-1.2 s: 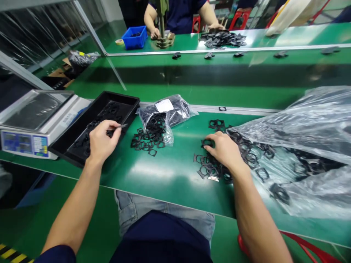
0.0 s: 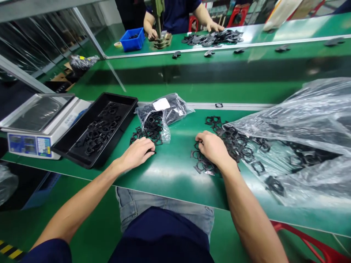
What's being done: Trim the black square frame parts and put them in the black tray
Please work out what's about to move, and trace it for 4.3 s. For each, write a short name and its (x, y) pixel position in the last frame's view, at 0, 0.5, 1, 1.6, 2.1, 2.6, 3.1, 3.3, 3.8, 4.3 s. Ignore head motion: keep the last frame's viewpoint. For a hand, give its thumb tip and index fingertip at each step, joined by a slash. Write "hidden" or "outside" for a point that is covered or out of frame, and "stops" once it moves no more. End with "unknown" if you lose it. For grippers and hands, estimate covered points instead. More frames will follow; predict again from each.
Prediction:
black square frame part: (200, 142) (190, 140) (179, 138) (180, 141) (180, 139) (179, 139) (179, 141) stops
thin black square frame part: (152, 151) hidden hidden hidden (174, 133) (177, 137) hidden hidden hidden hidden
left hand: (153, 151)/(152, 152) (183, 144)/(190, 139) (177, 139)/(176, 136) (175, 138)/(178, 138) (172, 132)/(172, 132) (175, 136)/(177, 137) (176, 138)/(178, 139) (176, 138)/(177, 138) (176, 138)/(177, 139) (175, 138)/(177, 133)
right hand: (201, 142)/(195, 141) (188, 138)/(191, 136) (181, 134)/(182, 140) (181, 134)/(181, 140) (182, 134)/(182, 139) (181, 135)/(179, 139) stops

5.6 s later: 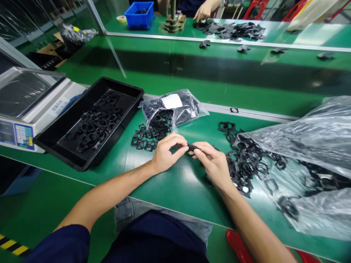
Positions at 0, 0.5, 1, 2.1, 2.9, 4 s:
right hand: (193, 148)/(187, 146) (193, 149)/(187, 147) (195, 148)/(192, 146) (194, 149)/(196, 149) stops

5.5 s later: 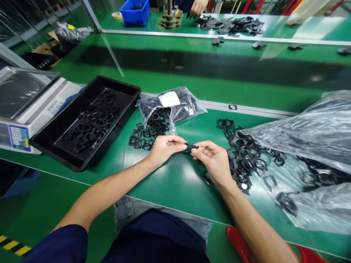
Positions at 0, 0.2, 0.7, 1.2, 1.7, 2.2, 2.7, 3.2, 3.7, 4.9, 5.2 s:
left hand: (189, 146)/(185, 143) (189, 145)/(184, 142) (189, 146)/(185, 143) (189, 145)/(186, 143) (190, 152)/(189, 150) (190, 150)/(183, 149) (191, 148)/(187, 143) (189, 144)/(184, 142) (188, 145)/(186, 142) (188, 145)/(185, 143) (188, 148)/(187, 147)
right hand: (189, 149)/(194, 147) (189, 148)/(194, 146) (191, 148)/(196, 147) (191, 147)/(193, 147) (192, 148)/(196, 148) (191, 147)/(195, 147) (190, 147)/(193, 141) (188, 148)/(187, 149) stops

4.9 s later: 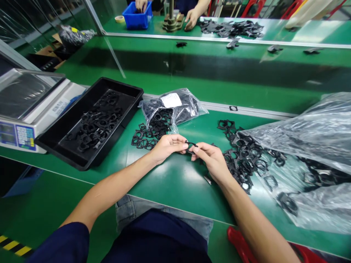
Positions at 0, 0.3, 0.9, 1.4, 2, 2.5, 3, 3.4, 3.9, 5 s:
black square frame part: (191, 148) (190, 149) (192, 154) (188, 157) (191, 153) (191, 149) (186, 148) (188, 147) (192, 149) hidden
left hand: (190, 146)/(187, 144) (190, 148)/(188, 147) (192, 155)/(188, 150) (189, 156)/(183, 150) (194, 151)/(187, 149) (192, 146)/(188, 144) (190, 145)/(188, 143) (190, 146)/(189, 145) (192, 149)/(189, 148) (160, 151)/(159, 137)
right hand: (192, 146)/(190, 151) (192, 147)/(191, 151) (194, 154)/(191, 153) (193, 160)/(190, 155) (196, 152)/(194, 149) (195, 146)/(194, 146) (187, 155)/(186, 148) (192, 149)/(191, 149) (194, 147)/(194, 148) (219, 181)/(235, 158)

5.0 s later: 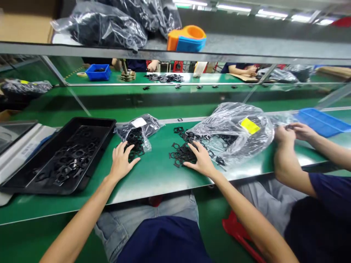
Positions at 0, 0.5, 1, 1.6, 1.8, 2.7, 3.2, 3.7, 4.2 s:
black square frame part: hidden hidden hidden (167, 135) (162, 134) (158, 137) (158, 140) stops
left hand: (139, 156)/(135, 146) (142, 153)/(138, 143) (140, 151)/(138, 145) (136, 139)/(137, 137) (135, 139)/(136, 139) (152, 138)/(154, 136) (153, 141)/(155, 138) stops
right hand: (182, 160)/(186, 143) (175, 145)/(179, 136) (166, 157)/(165, 147) (165, 136)/(163, 134) (161, 134)/(161, 134) (164, 138)/(161, 142) (161, 137)/(160, 142) (160, 140)/(160, 138) (159, 141)/(159, 140)

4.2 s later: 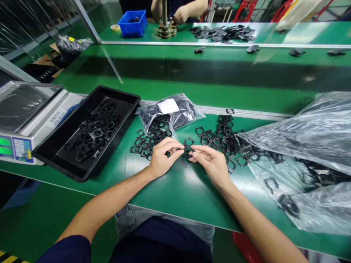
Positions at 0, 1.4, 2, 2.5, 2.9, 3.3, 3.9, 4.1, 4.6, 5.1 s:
left hand: (183, 150)/(184, 148) (183, 150)/(184, 149) (183, 150)/(183, 149) (186, 152)/(182, 147) (186, 153)/(184, 154) (184, 154)/(189, 153) (186, 152)/(184, 153) (187, 154)/(183, 155) (188, 154)/(184, 152) (188, 153)/(187, 152)
right hand: (191, 152)/(190, 147) (189, 155)/(188, 148) (189, 156)/(187, 149) (189, 155)/(189, 149) (189, 155)/(189, 151) (192, 153)/(193, 151) (191, 155)/(191, 156) (191, 155)/(192, 158) (190, 154)/(191, 152) (192, 154)/(192, 152)

